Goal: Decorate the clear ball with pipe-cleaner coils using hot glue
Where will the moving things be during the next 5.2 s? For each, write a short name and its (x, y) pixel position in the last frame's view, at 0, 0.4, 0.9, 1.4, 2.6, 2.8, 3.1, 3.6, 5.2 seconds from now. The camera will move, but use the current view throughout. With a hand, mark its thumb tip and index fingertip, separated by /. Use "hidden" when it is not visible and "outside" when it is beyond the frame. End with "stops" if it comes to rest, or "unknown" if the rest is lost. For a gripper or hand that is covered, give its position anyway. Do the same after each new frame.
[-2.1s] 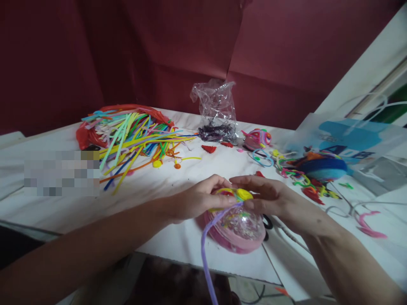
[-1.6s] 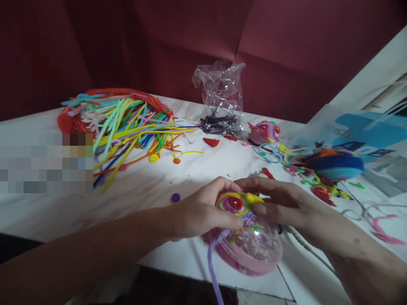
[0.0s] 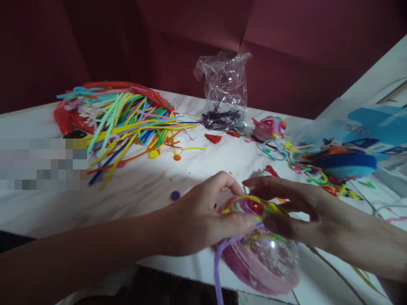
decorated clear ball with pink rim: (261, 247) (262, 250) (264, 253) (262, 253) (258, 249) (259, 248) (255, 241) (229, 187) (225, 184)
purple pipe cleaner: (219, 250) (214, 281) (202, 287) (201, 282) (204, 254) (206, 250) (203, 241) (188, 195) (193, 192)
left hand: (257, 220)/(246, 203) (241, 237)/(244, 220) (242, 232)/(245, 235) (231, 228)/(233, 226) (233, 233)/(230, 226) (233, 231)/(232, 211) (229, 223)/(227, 201) (212, 180)/(212, 159) (212, 183)/(229, 156)
right hand: (261, 216)/(242, 186) (263, 219)/(247, 189) (267, 226)/(247, 193) (265, 224)/(247, 195) (264, 219)/(248, 197) (267, 223)/(252, 200) (282, 202)/(253, 192) (259, 160)/(245, 149) (238, 153)/(226, 156)

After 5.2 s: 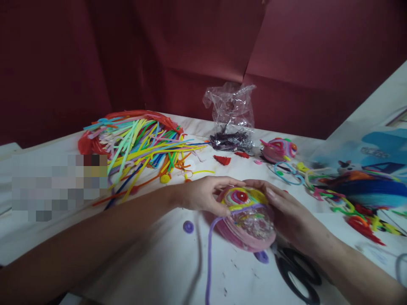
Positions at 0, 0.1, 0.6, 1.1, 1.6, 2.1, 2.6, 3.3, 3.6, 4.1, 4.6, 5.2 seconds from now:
purple pipe cleaner: (212, 227) (213, 226) (222, 232) (281, 213) (274, 202) (275, 210) (261, 203) (242, 216) (243, 215) (246, 211) stops
left hand: (233, 219)/(247, 186) (233, 219)/(247, 189) (237, 218)/(243, 192) (235, 219)/(244, 194) (236, 223)/(246, 196) (233, 223)/(246, 196) (234, 226)/(244, 196) stops

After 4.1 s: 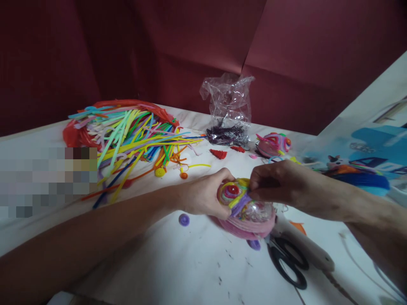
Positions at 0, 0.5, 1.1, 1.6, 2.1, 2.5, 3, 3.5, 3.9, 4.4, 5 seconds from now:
decorated clear ball with pink rim: (245, 210) (247, 210) (246, 209) (245, 208) (249, 209) (249, 210) (247, 213) (250, 216) stops
purple pipe cleaner: (242, 203) (245, 200) (242, 201) (238, 192) (243, 190) (245, 191) (244, 194) (246, 195) (249, 199) (252, 203) (253, 199)
left hand: (231, 218)/(238, 191) (230, 218)/(237, 190) (230, 219)/(238, 190) (222, 201)/(231, 180) (219, 192)/(221, 190) (221, 196)/(224, 201) (219, 196)/(223, 201) (221, 198)/(224, 206) (229, 200)/(227, 207) (234, 207)/(224, 199) (236, 193)/(225, 196)
right hand: (251, 194)/(257, 198) (256, 192)/(261, 196) (255, 190)/(260, 193) (254, 192)/(263, 195) (261, 192)/(270, 201) (261, 196)/(272, 204) (260, 196)/(270, 207) (262, 201)/(271, 208) (269, 201)/(271, 207) (271, 208)/(277, 213) (274, 201)/(278, 209)

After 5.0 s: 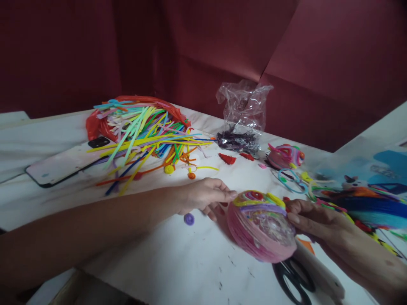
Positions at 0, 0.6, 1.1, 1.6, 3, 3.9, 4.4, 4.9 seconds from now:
decorated clear ball with pink rim: (261, 226) (255, 224) (256, 224) (268, 239) (228, 197) (226, 194) stops
purple pipe cleaner: (263, 208) (256, 206) (260, 205) (273, 225) (231, 180) (232, 177) (232, 175) (229, 174)
white hot glue gun: (312, 267) (312, 267) (312, 267) (312, 267) (312, 267) (309, 231) (342, 214) (306, 197)
left hand: (249, 198)/(234, 200) (247, 216)/(248, 194) (243, 215)/(250, 195) (253, 250)/(260, 196) (225, 209)/(227, 171) (230, 206)/(227, 167) (230, 208)/(227, 169) (232, 193)/(225, 172)
right hand: (286, 212)/(288, 222) (279, 209)/(286, 219) (289, 213)/(282, 214) (303, 218)/(286, 225) (305, 227)/(295, 233) (319, 231)/(312, 232) (346, 215)/(323, 214) (299, 214)/(311, 208)

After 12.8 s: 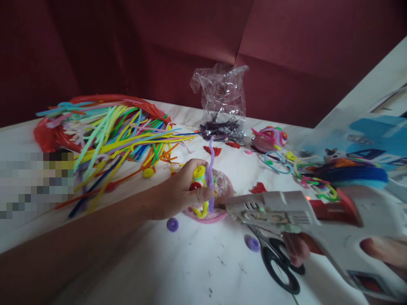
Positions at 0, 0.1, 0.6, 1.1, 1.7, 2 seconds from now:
decorated clear ball with pink rim: (209, 196) (209, 196) (210, 191) (214, 197) (214, 201) (216, 204)
purple pipe cleaner: (210, 175) (211, 176) (208, 171) (218, 177) (216, 188) (218, 189)
white hot glue gun: hidden hidden (335, 216) (293, 221) stops
left hand: (219, 190)/(208, 169) (218, 191)/(209, 167) (208, 176)/(208, 159) (218, 178)/(221, 169) (214, 178)/(222, 170) (219, 196)/(224, 173)

